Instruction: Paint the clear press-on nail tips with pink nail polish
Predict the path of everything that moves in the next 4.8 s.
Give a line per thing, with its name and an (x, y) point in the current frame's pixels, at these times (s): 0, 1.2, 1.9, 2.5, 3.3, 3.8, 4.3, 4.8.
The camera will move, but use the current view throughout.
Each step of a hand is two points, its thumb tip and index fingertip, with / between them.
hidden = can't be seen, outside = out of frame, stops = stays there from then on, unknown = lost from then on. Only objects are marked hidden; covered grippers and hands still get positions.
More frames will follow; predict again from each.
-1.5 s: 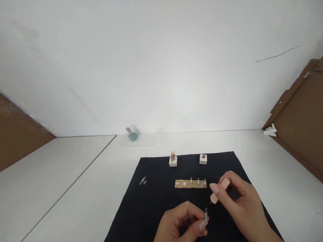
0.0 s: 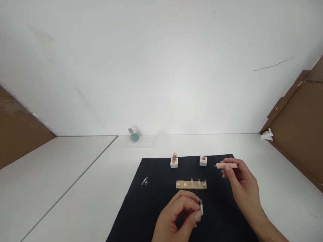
pink nail polish brush cap: (226, 165) (211, 153) (210, 154) (205, 151) stops
clear press-on nail tip: (201, 207) (194, 198) (194, 199) (195, 199) (194, 197) (193, 195) stops
left hand: (198, 211)/(201, 217) (192, 203)/(191, 207) (192, 203)/(190, 207) (194, 205)/(191, 209) (193, 203)/(191, 206) (191, 200)/(190, 206) (189, 196)/(188, 204) (188, 197)/(189, 204)
right hand: (226, 164)/(224, 162) (207, 151)/(208, 155) (206, 152)/(208, 156) (201, 150)/(205, 156) (202, 151)/(204, 157) (203, 151)/(205, 155) (204, 150)/(205, 152) (204, 149)/(204, 151)

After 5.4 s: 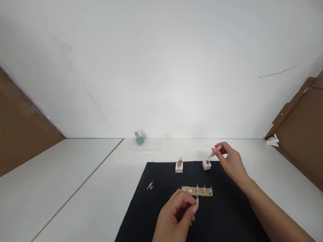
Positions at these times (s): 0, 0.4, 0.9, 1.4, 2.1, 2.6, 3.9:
pink nail polish brush cap: (216, 151) (208, 173) (202, 187) (208, 178) (205, 190) (206, 186) (204, 186)
clear press-on nail tip: (197, 200) (197, 202) (198, 206) (199, 206) (203, 211) stops
left hand: (197, 203)/(196, 210) (197, 204)/(197, 211) (195, 205)/(197, 214) (195, 209)/(199, 217) (195, 211)/(203, 218) (196, 210)/(203, 219) (203, 211)/(202, 218)
right hand: (213, 147)/(215, 150) (200, 163)/(208, 172) (192, 179)/(206, 189) (197, 171)/(210, 181) (195, 185)/(209, 194) stops

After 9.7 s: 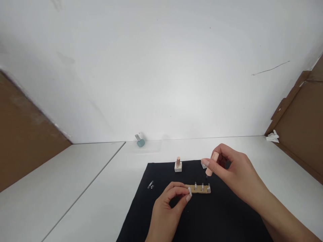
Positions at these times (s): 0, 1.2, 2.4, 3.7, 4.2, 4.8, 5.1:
pink nail polish brush cap: (212, 164) (216, 161) (217, 161) (211, 153) (209, 155) (207, 156) (206, 156)
right hand: (202, 158)/(214, 168) (207, 155)/(218, 165) (208, 155)/(219, 165) (208, 152)/(212, 156) (209, 155)/(209, 157) (204, 160)/(202, 153) (205, 165)/(201, 149)

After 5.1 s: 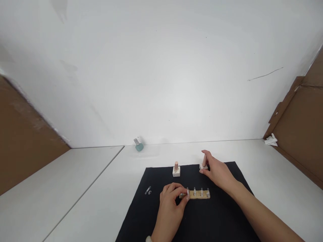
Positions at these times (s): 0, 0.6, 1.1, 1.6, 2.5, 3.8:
pink nail polish brush cap: (204, 160) (204, 160) (208, 154) (190, 173) (188, 175) (190, 180)
white square nail polish bottle: (203, 168) (203, 168) (203, 163) (178, 187) (173, 191) (178, 196)
left hand: (187, 194)/(191, 194) (187, 193)/(191, 195) (181, 192)/(180, 176) (180, 190)/(185, 180) (178, 191)/(180, 183) (185, 200)/(183, 192)
right hand: (203, 169)/(200, 153) (203, 170)/(200, 153) (204, 162)/(204, 146) (183, 189)/(183, 161) (188, 173)/(185, 169) (186, 176)/(190, 181)

